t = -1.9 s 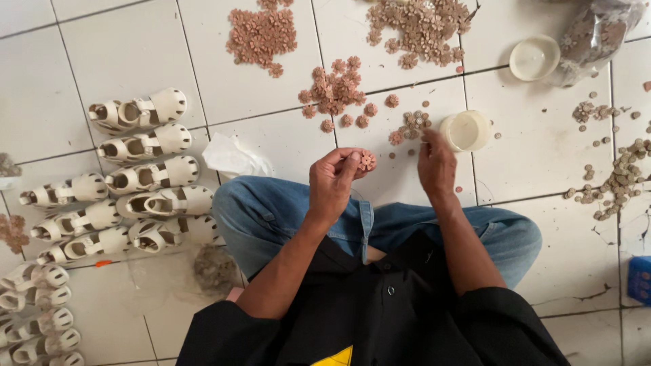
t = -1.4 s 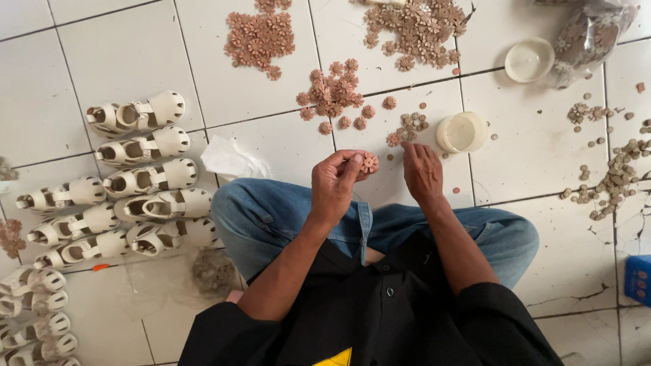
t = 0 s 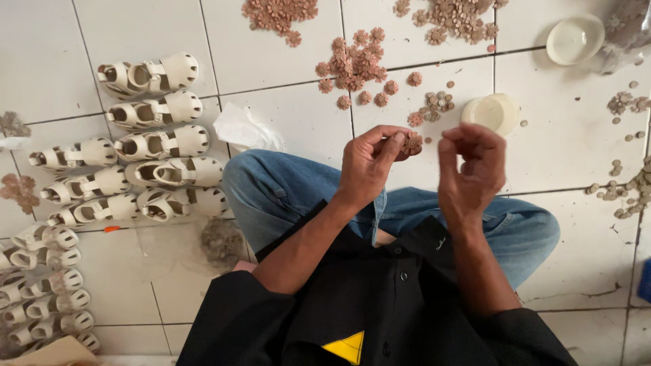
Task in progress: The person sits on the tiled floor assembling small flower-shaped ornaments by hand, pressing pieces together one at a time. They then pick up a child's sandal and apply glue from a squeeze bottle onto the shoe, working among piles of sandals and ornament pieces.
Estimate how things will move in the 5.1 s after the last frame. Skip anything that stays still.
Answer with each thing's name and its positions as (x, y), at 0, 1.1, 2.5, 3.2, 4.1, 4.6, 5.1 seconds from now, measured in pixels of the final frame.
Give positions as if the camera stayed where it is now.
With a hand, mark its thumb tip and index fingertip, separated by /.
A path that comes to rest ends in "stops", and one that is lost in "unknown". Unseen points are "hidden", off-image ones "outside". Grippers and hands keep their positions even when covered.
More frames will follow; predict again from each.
pink flower ornament: (411, 143) (415, 157) (415, 160) (415, 160) (395, 131) (401, 145) (412, 72)
left hand: (402, 137)/(412, 134) (415, 149)/(421, 140) (421, 154)/(425, 156) (428, 161)/(425, 168) (394, 109)/(402, 118) (408, 133)/(408, 142) (390, 124)/(385, 118)
right hand: (441, 138)/(464, 126) (437, 153)/(459, 132) (433, 156)/(453, 123) (436, 163)/(449, 136) (414, 112)/(419, 91) (414, 131)/(427, 106) (419, 46)/(434, 25)

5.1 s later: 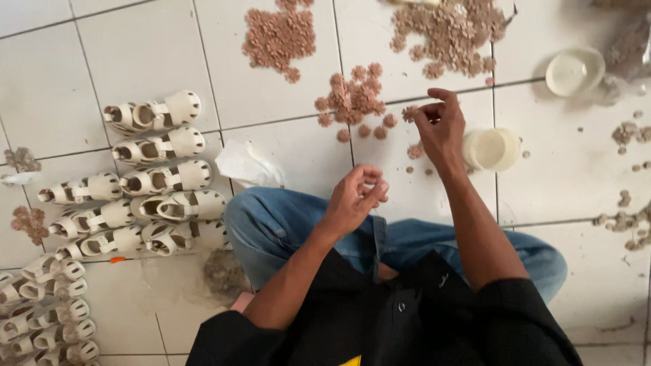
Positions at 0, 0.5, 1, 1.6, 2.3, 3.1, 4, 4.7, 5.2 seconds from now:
pink flower ornament: (410, 114) (402, 100) stops
pink flower ornament: (415, 151) (415, 151) (410, 168) (404, 190) (391, 190) (407, 186) (420, 189) (383, 177) (387, 179)
left hand: (386, 184)/(382, 173) (377, 162)/(374, 180) (384, 194)/(380, 201) (399, 194)/(394, 201) (397, 196)/(397, 199) (406, 198)/(414, 194) (412, 209)/(420, 204) (370, 188)/(379, 187) (372, 193)/(382, 187)
right hand: (414, 104)/(429, 84) (446, 91)/(456, 72) (420, 164)/(413, 141) (419, 215)/(441, 179) (472, 174)/(493, 157) (468, 193)/(476, 189) (423, 222)/(423, 213) (394, 202)/(399, 181) (382, 198)/(385, 185)

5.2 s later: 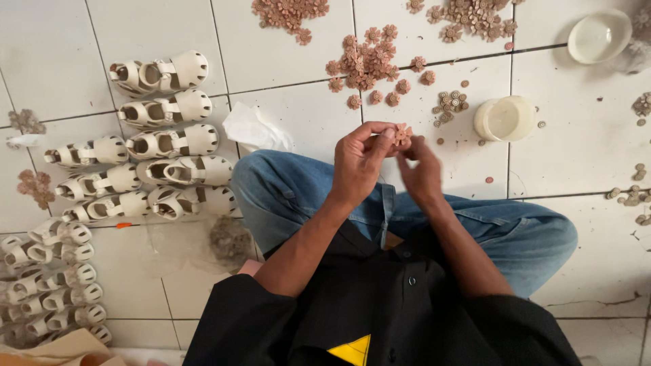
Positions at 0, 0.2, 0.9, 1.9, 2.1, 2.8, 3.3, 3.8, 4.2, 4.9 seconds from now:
pink flower ornament: (402, 134) (412, 139) (422, 146) (425, 154) (423, 154) (422, 155) (445, 54) (439, 51) stops
round translucent jar lid: (599, 37) (599, 37) (599, 37) (599, 37) (599, 37) (599, 37) (599, 37) (599, 37) (599, 37) (461, 148)
left hand: (391, 133)/(400, 129) (404, 138)/(411, 134) (417, 148)/(427, 144) (425, 153)/(437, 151) (437, 165)/(442, 158) (441, 152)/(439, 132) (405, 109)/(397, 87) (403, 114)/(405, 111) (406, 115)/(407, 136) (483, 135)/(480, 120)
right hand: (397, 149)/(401, 135) (439, 153)/(466, 138) (433, 156)/(460, 145) (449, 157)/(481, 130) (448, 161)/(478, 135) (448, 150)/(468, 126) (464, 10)/outside (526, 33)/(553, 8) (598, 46)/outside (526, 150)/(542, 109)

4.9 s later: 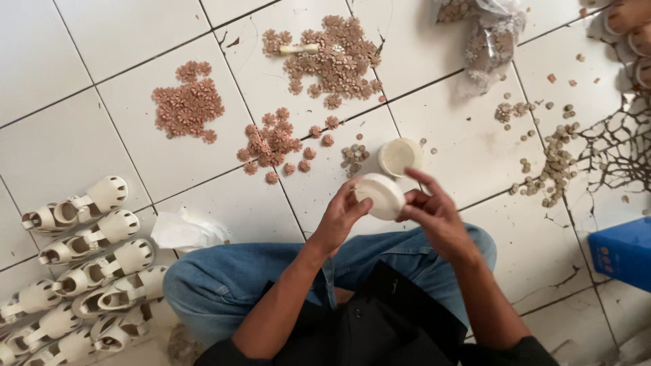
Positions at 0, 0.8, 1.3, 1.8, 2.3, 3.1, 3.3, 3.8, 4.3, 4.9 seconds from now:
round translucent jar lid: (378, 196) (400, 156) (399, 153) (402, 153) (402, 165) stops
left hand: (369, 201)/(366, 185) (408, 157)/(385, 141) (398, 149)/(384, 139) (399, 147)/(379, 134) (400, 187)/(411, 190) (338, 214)/(360, 244) (375, 255)/(358, 208) (334, 207)/(354, 194) (379, 263)/(352, 197) (311, 223)/(337, 240)
right hand: (402, 209)/(405, 169) (397, 175)/(426, 125) (393, 173)/(419, 123) (399, 194)/(408, 172) (412, 224)/(396, 193) (407, 266)/(347, 232) (428, 251)/(360, 210) (352, 253)/(338, 197) (427, 292)/(381, 180) (334, 264)/(309, 220)

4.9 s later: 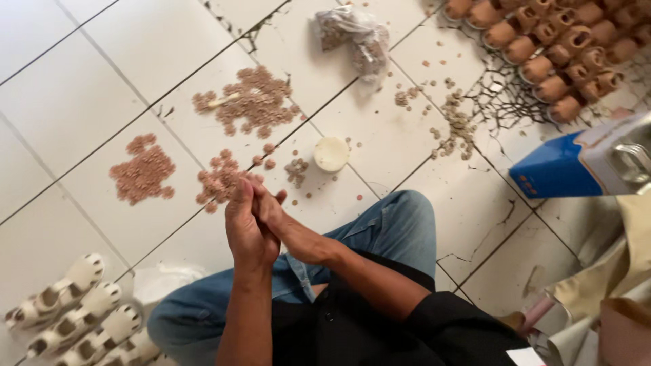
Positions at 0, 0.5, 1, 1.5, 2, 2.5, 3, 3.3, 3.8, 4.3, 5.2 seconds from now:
left hand: (236, 182)/(260, 191) (226, 191)/(261, 214) (287, 204)/(250, 172) (281, 204)/(253, 175) (260, 185)/(279, 181) (258, 189)/(270, 179) (213, 207)/(228, 200) (248, 210)/(255, 206) (237, 221)/(237, 212) (197, 204)/(200, 198) (163, 201)/(165, 198)
right hand: (263, 208)/(247, 195) (291, 225)/(254, 216) (298, 207)/(279, 185) (286, 213)/(262, 184) (277, 213)/(268, 179) (271, 226)/(272, 183) (328, 177)/(330, 197) (298, 188)/(301, 185) (295, 167)/(294, 160) (231, 143)/(220, 115) (142, 158)/(141, 126)

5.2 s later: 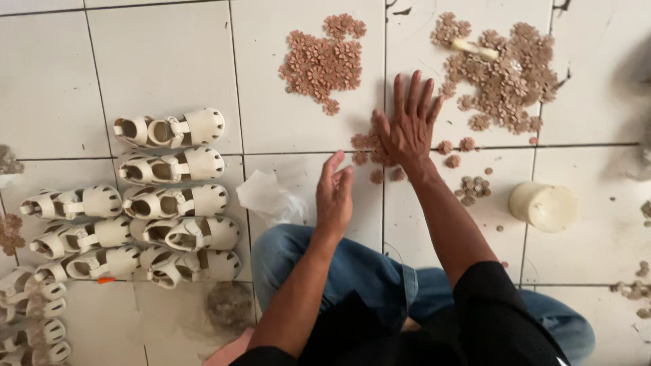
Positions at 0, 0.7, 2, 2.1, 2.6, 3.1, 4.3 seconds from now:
left hand: (349, 166)/(342, 150) (318, 163)/(319, 146) (322, 167)/(321, 147) (322, 166)/(321, 146) (329, 172)/(326, 151) (333, 168)/(328, 148) (381, 190)/(383, 177)
right hand: (366, 97)/(396, 53) (331, 109)/(355, 62) (332, 142)/(356, 95) (341, 144)/(369, 96) (373, 143)/(406, 96) (396, 132)/(424, 86) (495, 175)/(523, 137)

